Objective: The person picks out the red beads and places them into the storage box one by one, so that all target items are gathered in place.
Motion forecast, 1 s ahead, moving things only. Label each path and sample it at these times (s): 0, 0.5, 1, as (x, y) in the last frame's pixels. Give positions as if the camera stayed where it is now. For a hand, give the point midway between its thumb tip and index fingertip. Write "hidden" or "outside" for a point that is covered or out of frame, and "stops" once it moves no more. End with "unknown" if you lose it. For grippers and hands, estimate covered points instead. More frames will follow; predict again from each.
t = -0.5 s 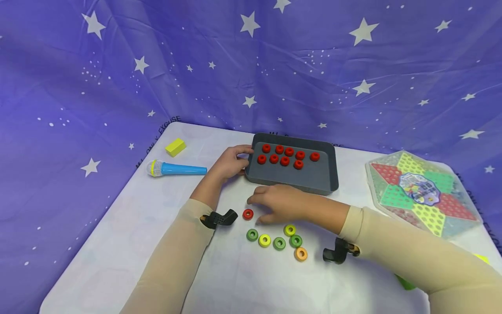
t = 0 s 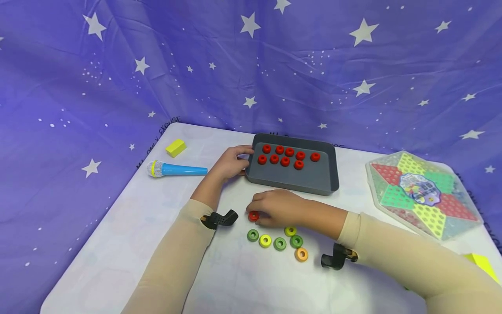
red ring bead: (253, 215) (284, 187) (307, 162)
right hand: (254, 220) (285, 192) (310, 166)

